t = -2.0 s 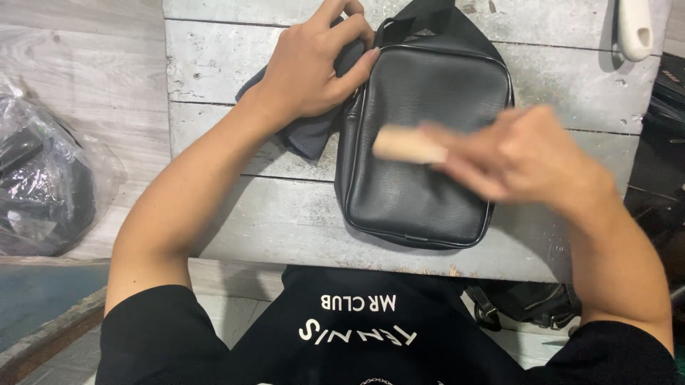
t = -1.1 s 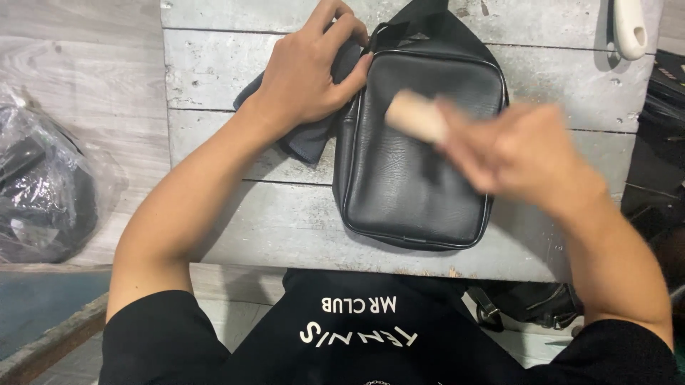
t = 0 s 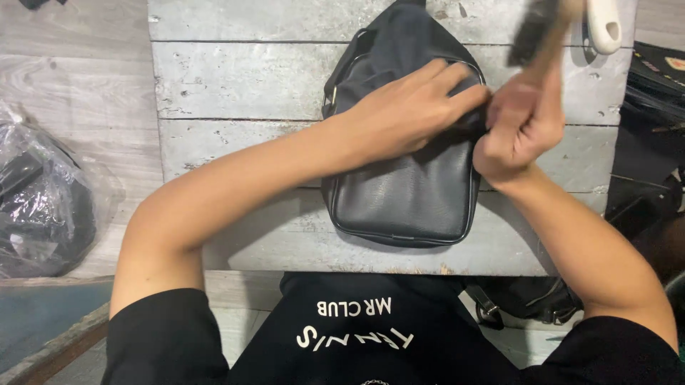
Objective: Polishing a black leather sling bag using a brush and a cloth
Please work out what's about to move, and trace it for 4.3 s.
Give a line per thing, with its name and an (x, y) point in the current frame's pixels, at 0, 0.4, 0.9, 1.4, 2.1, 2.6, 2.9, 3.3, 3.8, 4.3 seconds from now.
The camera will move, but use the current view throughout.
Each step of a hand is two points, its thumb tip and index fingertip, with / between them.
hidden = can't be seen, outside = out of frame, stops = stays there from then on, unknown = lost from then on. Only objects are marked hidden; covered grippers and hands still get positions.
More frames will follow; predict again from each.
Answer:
black leather sling bag: (405, 150) (405, 150) (405, 150) (405, 150) (405, 150) (405, 150) (405, 150) (405, 150) (412, 115) (415, 111)
wooden brush: (544, 37) (447, 132) (463, 44) (432, 43) (427, 44) (428, 43) (426, 43) (420, 49) (414, 75) (427, 64)
dark gray cloth: (405, 73) (359, 82) (404, 154) (388, 135) (387, 135) (343, 138) (396, 152) (289, 139) (313, 103) (318, 92)
left hand: (442, 101)/(481, 93) (386, 82)/(416, 67) (423, 199)/(445, 196) (430, 170)/(446, 167) (416, 178)/(431, 183) (351, 195)/(375, 189) (428, 195)/(449, 201) (323, 144)/(317, 122) (363, 75)/(335, 43) (363, 66)/(332, 39)
right hand: (525, 88)/(555, 45) (463, 149)/(468, 107) (476, 75)/(484, 33) (449, 72)/(449, 34) (444, 72)/(442, 36) (443, 70)/(442, 36) (442, 72)/(442, 37) (437, 74)/(437, 41) (432, 96)/(431, 70) (436, 106)/(441, 92)

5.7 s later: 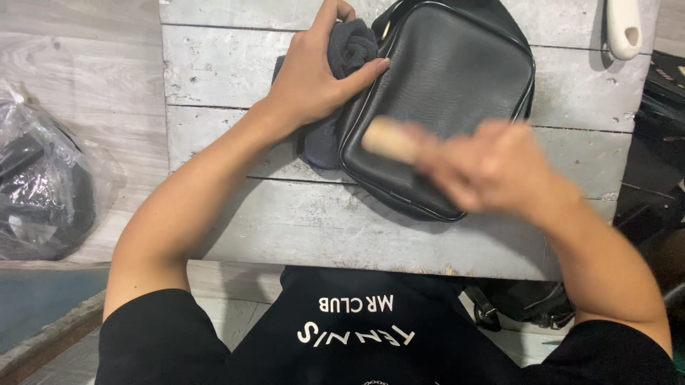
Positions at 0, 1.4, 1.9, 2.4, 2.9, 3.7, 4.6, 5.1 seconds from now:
black leather sling bag: (437, 110) (424, 121) (426, 121) (424, 113) (422, 112) (424, 112) (421, 120) (418, 113)
wooden brush: (405, 144) (473, 30) (504, 26) (529, 25) (507, 23) (409, 136) (470, 31) (470, 28)
dark gray cloth: (334, 83) (426, 148) (446, 103) (434, 124) (413, 109) (329, 68) (381, 54) (379, 53)
left hand: (387, 63)/(353, 33) (463, 232)/(464, 209) (481, 157)/(480, 156) (466, 191)/(466, 183) (431, 172)/(431, 162) (372, 45)/(363, 25) (412, 88)/(431, 80) (394, 90)/(403, 89)
right hand: (439, 150)/(450, 147) (488, 50)/(487, 10) (526, 37)/(514, 12) (547, 31)/(534, 7) (524, 32)/(513, 11) (435, 141)/(419, 110) (484, 62)/(490, 26) (483, 59)/(492, 22)

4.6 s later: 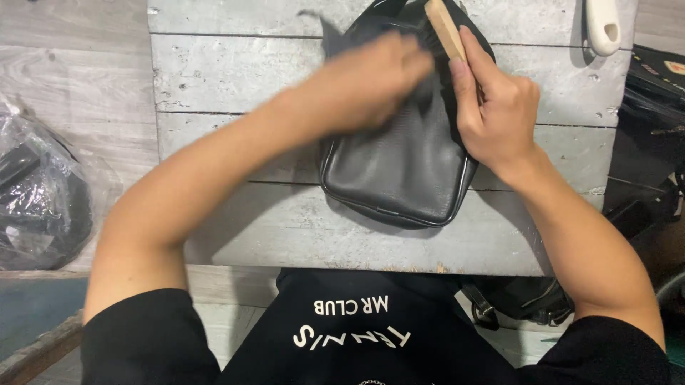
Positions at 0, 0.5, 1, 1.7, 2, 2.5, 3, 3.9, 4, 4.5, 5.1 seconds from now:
wooden brush: (446, 34) (447, 31) (443, 35) (440, 33) (392, 158) (426, 79) (445, 52) (445, 52) (442, 54) (414, 37) (373, 129)
dark gray cloth: (362, 59) (359, 57) (354, 125) (323, 71) (320, 67) (318, 66) (316, 63) (312, 54) stops
left hand: (393, 90)/(411, 82) (376, 93)/(384, 91) (376, 153)/(391, 151) (345, 71)/(349, 43) (344, 54)/(343, 29) (344, 52)/(340, 27) (344, 52)/(341, 25) (348, 44)/(339, 7) (350, 47)/(348, 16) (342, 37)/(333, 9) (345, 33)/(334, 6)
right hand: (461, 63)/(465, 29) (461, 60)/(467, 25) (456, 60)/(461, 25) (448, 67)/(454, 28) (417, 155)/(395, 127) (441, 99)/(434, 70) (459, 71)/(457, 39) (458, 72)/(456, 39) (454, 74)/(453, 37) (428, 69)/(422, 38) (395, 129)/(382, 104)

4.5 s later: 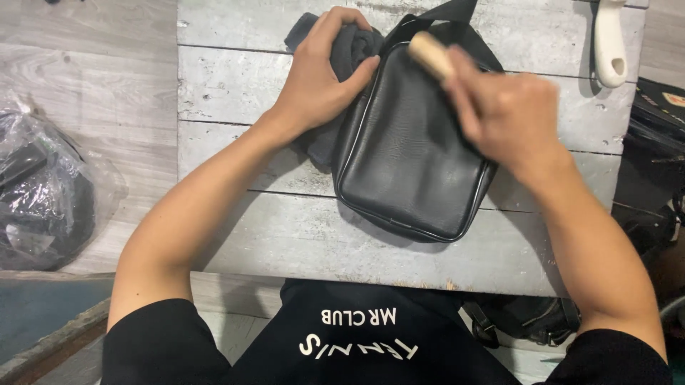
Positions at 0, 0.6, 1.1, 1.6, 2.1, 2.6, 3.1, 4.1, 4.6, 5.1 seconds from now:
wooden brush: (437, 61) (393, 146) (427, 75) (400, 137) (400, 196) (412, 166) (463, 71) (417, 153) (464, 73) (445, 98)
right hand: (449, 91)/(445, 62) (415, 147)/(403, 123) (439, 100)/(437, 66) (422, 157)/(405, 139) (427, 191)/(403, 172) (439, 165)/(421, 148) (475, 91)/(474, 62) (440, 153)/(425, 132) (476, 91)/(475, 62) (458, 116)/(451, 92)

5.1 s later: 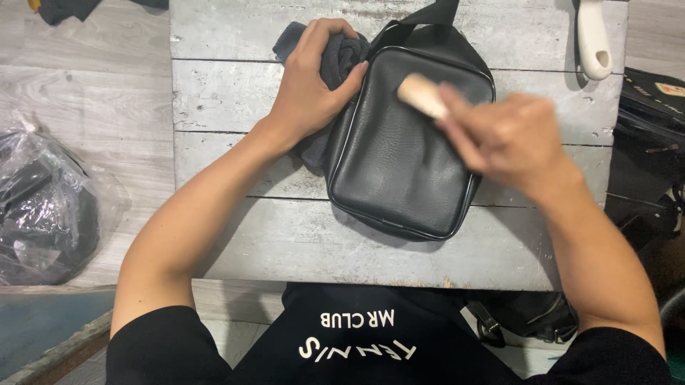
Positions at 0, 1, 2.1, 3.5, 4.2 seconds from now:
wooden brush: (430, 102) (424, 77) (396, 123) (401, 114) (381, 167)
left hand: (362, 63)/(353, 41) (380, 97)/(361, 43) (352, 99)/(362, 43) (362, 82)/(359, 45) (363, 79)/(363, 44)
right hand: (444, 118)/(436, 95) (439, 95)/(432, 67) (414, 138)/(402, 110) (420, 129)/(407, 100) (411, 157)/(392, 135)

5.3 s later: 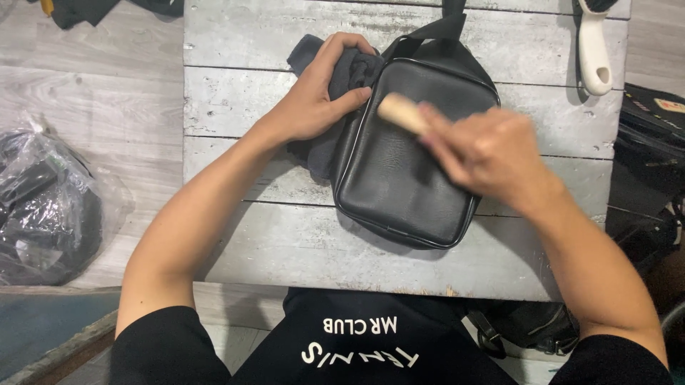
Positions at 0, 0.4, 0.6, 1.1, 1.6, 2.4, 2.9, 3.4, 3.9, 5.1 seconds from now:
black leather sling bag: (416, 152) (418, 152) (418, 151) (418, 150) (418, 151) (417, 152) (417, 152) (418, 153) (420, 151) (414, 136)
wooden brush: (410, 118) (401, 134) (401, 134) (415, 114) (400, 138) (396, 140) (404, 127) (397, 157) (405, 184) (438, 110)
left hand: (370, 88)/(371, 55) (373, 101)/(372, 57) (367, 107)/(374, 55) (375, 132)/(378, 57) (355, 122)/(375, 58) (370, 85)/(372, 56) (368, 85)/(371, 56) (371, 85)/(372, 56) (383, 104)/(372, 58) (370, 75)/(363, 34)
right hand: (433, 129)/(424, 109) (427, 137)/(418, 121) (419, 157)/(403, 138) (432, 129)/(423, 107) (423, 140)/(415, 125) (417, 155)/(401, 139) (423, 142)/(415, 121) (418, 181)/(397, 155) (436, 179)/(419, 154) (441, 153)/(430, 116)

